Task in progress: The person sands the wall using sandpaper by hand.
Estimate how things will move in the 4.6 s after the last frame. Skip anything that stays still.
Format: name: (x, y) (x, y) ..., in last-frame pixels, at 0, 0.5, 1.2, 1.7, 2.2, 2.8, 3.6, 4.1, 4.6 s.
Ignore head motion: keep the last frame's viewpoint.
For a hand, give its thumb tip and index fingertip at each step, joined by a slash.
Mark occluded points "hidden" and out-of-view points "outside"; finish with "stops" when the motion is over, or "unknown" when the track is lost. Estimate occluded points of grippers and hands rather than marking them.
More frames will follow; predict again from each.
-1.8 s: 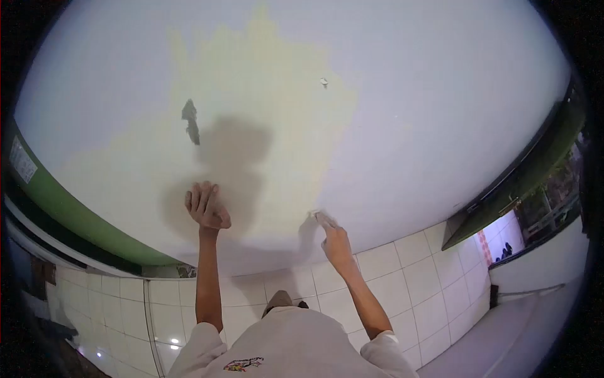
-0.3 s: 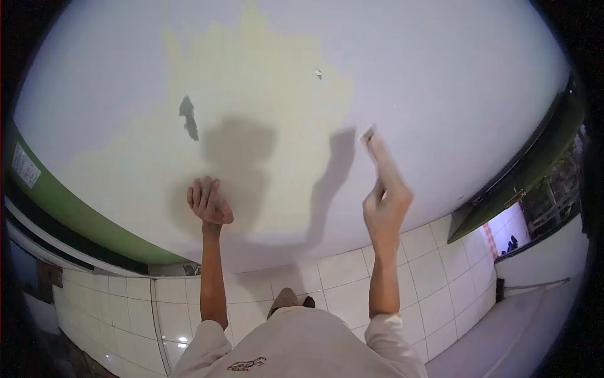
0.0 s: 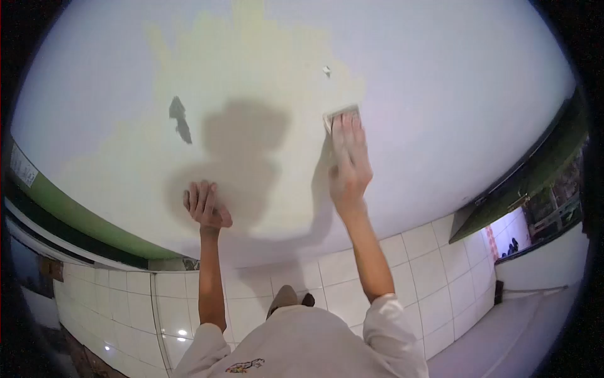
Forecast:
folded sandpaper: (341, 117) (324, 253) (337, 146) (327, 216) (335, 160) (374, 152) (323, 241) (344, 118) (322, 235)
right hand: (350, 158)/(338, 121) (330, 260)/(325, 249) (337, 169)/(335, 146) (346, 239)/(330, 214) (339, 183)/(336, 157) (382, 199)/(377, 154) (330, 255)/(320, 236) (353, 158)/(343, 122) (331, 256)/(323, 233)

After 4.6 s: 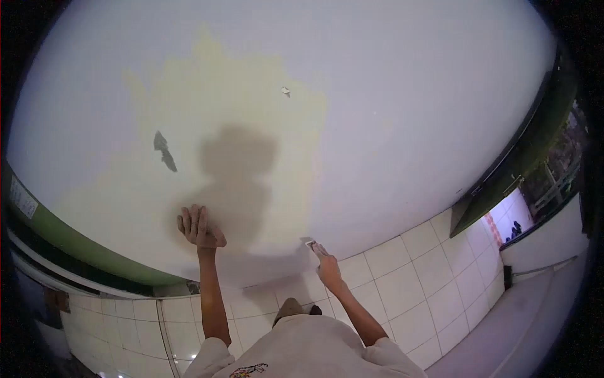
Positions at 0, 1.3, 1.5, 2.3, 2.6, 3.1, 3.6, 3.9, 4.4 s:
folded sandpaper: (313, 246) (337, 146) (315, 127) (329, 221) (346, 147) (324, 208) (395, 126) (340, 126) (338, 221)
right hand: (325, 265)/(315, 243) (339, 196)/(340, 160) (315, 161)/(314, 128) (335, 244)/(334, 221) (353, 187)/(360, 150) (331, 229)/(326, 208) (389, 159)/(399, 120) (340, 160)/(338, 123) (341, 225)/(345, 212)

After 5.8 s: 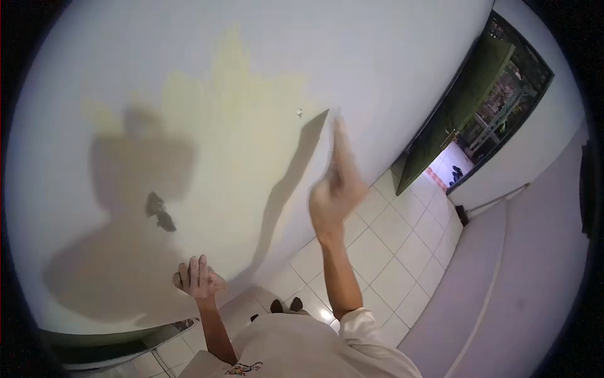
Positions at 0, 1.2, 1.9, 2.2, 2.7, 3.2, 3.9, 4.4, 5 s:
folded sandpaper: (337, 121) (300, 195) (295, 173) (302, 219) (304, 159) (317, 213) (304, 191) (332, 178) (306, 186)
right hand: (338, 169)/(351, 127) (301, 216)/(299, 193) (299, 199)/(294, 171) (302, 233)/(300, 215) (307, 192)/(308, 157) (319, 229)/(323, 209) (305, 214)/(305, 190) (333, 202)/(340, 179) (309, 207)/(308, 185)

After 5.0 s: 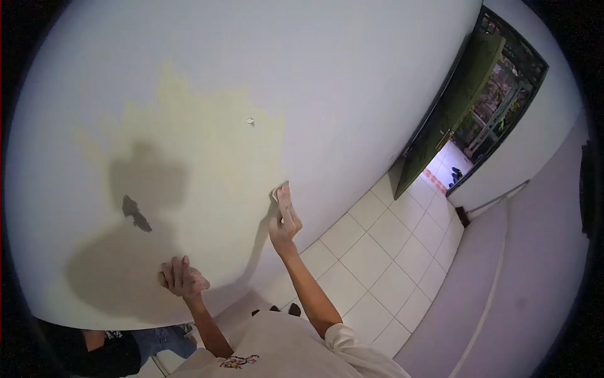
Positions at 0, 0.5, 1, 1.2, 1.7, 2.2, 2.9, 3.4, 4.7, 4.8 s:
folded sandpaper: (280, 191) (295, 154) (282, 210) (297, 218) (269, 166) (297, 189) (296, 221) (276, 176) (288, 238) (284, 218)
left hand: (186, 273)/(185, 257) (187, 273)/(182, 254) (195, 277)/(185, 256) (193, 276)/(185, 256) (193, 275)/(184, 259) (199, 280)/(187, 259) (194, 273)/(186, 257) (197, 279)/(189, 260) (198, 238)/(211, 215) (198, 223)/(206, 201)
right hand: (285, 212)/(281, 190) (301, 186)/(302, 158) (288, 231)/(284, 208) (299, 242)/(299, 217) (279, 195)/(269, 164) (298, 224)/(298, 191) (301, 244)/(298, 217) (284, 202)/(272, 176) (304, 250)/(285, 237) (306, 234)/(287, 219)

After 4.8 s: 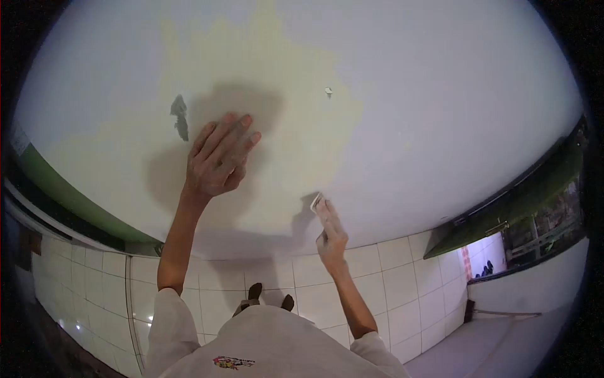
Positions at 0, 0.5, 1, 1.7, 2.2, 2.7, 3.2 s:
folded sandpaper: (319, 202) (316, 185) (355, 154) (307, 231) (330, 172) (329, 161) (327, 162)
left hand: (238, 150)/(257, 135) (244, 155)/(243, 124) (237, 159)/(238, 130) (238, 163)/(239, 131) stops
right hand: (330, 230)/(321, 204) (315, 202)/(307, 187) (355, 184)/(353, 160) (319, 250)/(309, 236) (323, 196)/(319, 173) (321, 181)/(322, 162) (323, 185)/(321, 163)

